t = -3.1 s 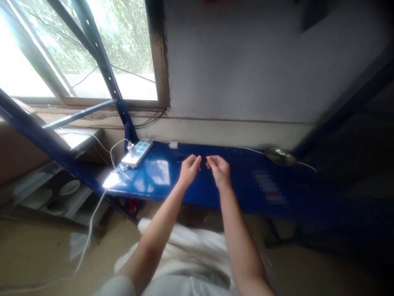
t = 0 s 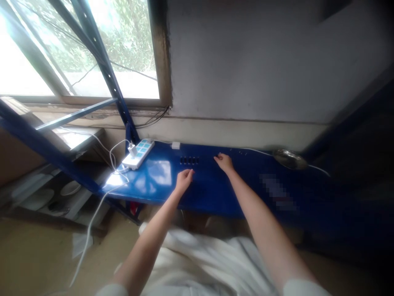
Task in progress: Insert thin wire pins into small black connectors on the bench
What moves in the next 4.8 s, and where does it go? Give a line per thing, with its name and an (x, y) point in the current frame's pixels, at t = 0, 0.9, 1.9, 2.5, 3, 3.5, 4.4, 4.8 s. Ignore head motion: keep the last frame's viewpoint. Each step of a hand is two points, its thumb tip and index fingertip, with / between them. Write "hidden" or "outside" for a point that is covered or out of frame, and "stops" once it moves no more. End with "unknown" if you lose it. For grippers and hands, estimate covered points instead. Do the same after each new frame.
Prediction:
small black connector: (198, 160) (198, 160) (198, 160) (198, 160) (198, 161) (206, 155) (207, 159) (207, 162)
left hand: (193, 170)/(195, 174) (192, 170)/(194, 175) (192, 170)/(194, 175) (191, 170)/(193, 176) (191, 170)/(193, 176) (192, 170)/(193, 175) (206, 163)/(204, 155) (203, 161)/(202, 157)
right hand: (215, 158)/(216, 159) (214, 157)/(215, 158) (217, 161)/(218, 160) (197, 165)/(198, 160) (197, 164)/(197, 162) (204, 159)/(205, 155) (212, 160)/(207, 152) (217, 160)/(215, 147)

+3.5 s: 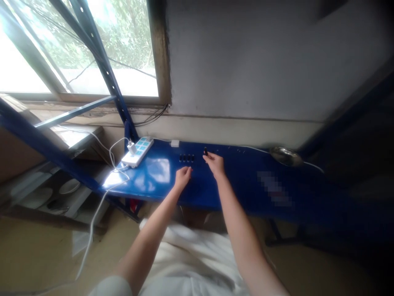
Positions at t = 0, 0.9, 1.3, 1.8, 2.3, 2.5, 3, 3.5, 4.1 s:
small black connector: (206, 153) (206, 156) (207, 158) (209, 160) (209, 154) (203, 159) (202, 156) (205, 157) (207, 150)
left hand: (191, 168)/(193, 173) (206, 160)/(204, 153) (202, 159)/(202, 154) (204, 158)/(204, 160) (201, 157)/(199, 160) (202, 157)/(200, 161) (201, 157)/(202, 157) (202, 159)/(206, 153) (188, 168)/(190, 166)
right hand: (203, 157)/(204, 153) (212, 157)/(207, 150) (216, 157)/(214, 144) (215, 154)/(215, 157) (218, 153)/(216, 153) (207, 157)/(206, 158) (202, 162)/(200, 162) (199, 163)/(202, 165) (206, 150)/(208, 153)

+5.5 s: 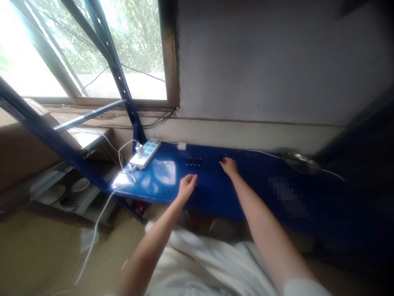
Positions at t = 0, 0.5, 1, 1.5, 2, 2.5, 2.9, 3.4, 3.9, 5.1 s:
small black connector: (199, 161) (199, 161) (199, 161) (199, 161) (199, 161) (199, 162) (201, 162) (207, 154) (215, 153) (207, 161)
left hand: (196, 176)/(198, 180) (196, 176)/(198, 181) (196, 176)/(198, 181) (196, 177)/(198, 181) (196, 177)/(198, 181) (196, 177)/(198, 181) (196, 177)/(198, 181) (200, 162)/(198, 155) (210, 154)/(211, 150) (204, 159)/(201, 162)
right hand: (221, 163)/(221, 163) (220, 162)/(220, 163) (223, 164)/(223, 163) (222, 164)/(223, 163) (213, 165)/(212, 165) (199, 166)/(199, 160) (201, 165)/(199, 163) (210, 159)/(206, 156) (219, 159)/(217, 152) (215, 163)/(207, 161)

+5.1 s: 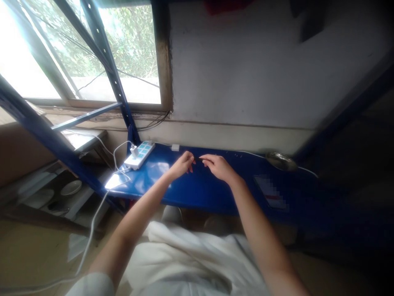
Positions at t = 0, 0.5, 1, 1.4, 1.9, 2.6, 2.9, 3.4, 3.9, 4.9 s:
small black connector: (197, 159) (201, 155) (196, 159) (197, 158) (207, 161) (211, 163) stops
left hand: (194, 158)/(193, 160) (191, 154)/(189, 163) (197, 157)/(195, 159) (196, 156)/(196, 157) (183, 167)/(183, 168) (182, 172)/(184, 174) (182, 172)/(184, 175) (182, 173)/(184, 175) (182, 173)/(184, 175) (193, 168)/(188, 156)
right hand: (205, 161)/(198, 159) (209, 159)/(203, 156) (197, 163)/(195, 162) (194, 161)/(196, 164) (205, 162)/(207, 163) (211, 166)/(211, 166) (211, 165)/(211, 166) (214, 167)/(214, 167) (213, 166)/(214, 166) (217, 165)/(216, 167)

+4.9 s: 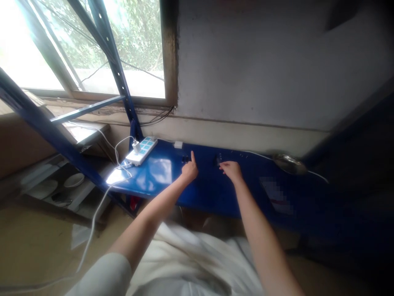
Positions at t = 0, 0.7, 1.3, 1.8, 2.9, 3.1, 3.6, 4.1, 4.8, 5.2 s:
small black connector: (191, 160) (199, 162) (201, 154) (203, 154) (202, 151) (207, 148) (201, 153) (202, 152) (215, 165) (214, 165)
left hand: (196, 167)/(191, 154) (198, 159)/(199, 160) (198, 148)/(197, 156) (198, 149)/(198, 154) (193, 145)/(191, 153) (191, 144)/(189, 152) (200, 151)/(199, 155) (197, 154)/(198, 149) (193, 172)/(194, 172) (192, 173)/(195, 173)
right hand: (221, 165)/(220, 166) (211, 161)/(211, 165) (207, 148)/(207, 162) (209, 147)/(210, 161) (206, 155)/(205, 155) (211, 153)/(210, 153) (200, 158)/(199, 159) (202, 155)/(204, 156) (215, 167)/(215, 169) (214, 167)/(214, 168)

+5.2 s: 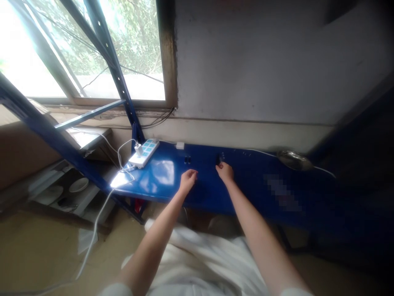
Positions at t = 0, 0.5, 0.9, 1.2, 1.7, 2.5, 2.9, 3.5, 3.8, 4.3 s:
small black connector: (190, 160) (190, 160) (190, 160) (190, 160) (190, 159) (204, 154) (206, 154) stops
left hand: (195, 173)/(198, 173) (195, 173)/(198, 174) (194, 171)/(196, 170) (195, 172)/(190, 159) (196, 165)/(188, 152) (199, 151)/(200, 151) (205, 153)/(205, 151) (200, 153)/(201, 162) (198, 152)/(199, 164) (203, 154)/(203, 155)
right hand: (217, 166)/(217, 168) (221, 168)/(222, 169) (221, 167)/(222, 167) (223, 170)/(223, 167) (219, 171)/(217, 168) (215, 163)/(213, 164) (215, 148)/(212, 160) stops

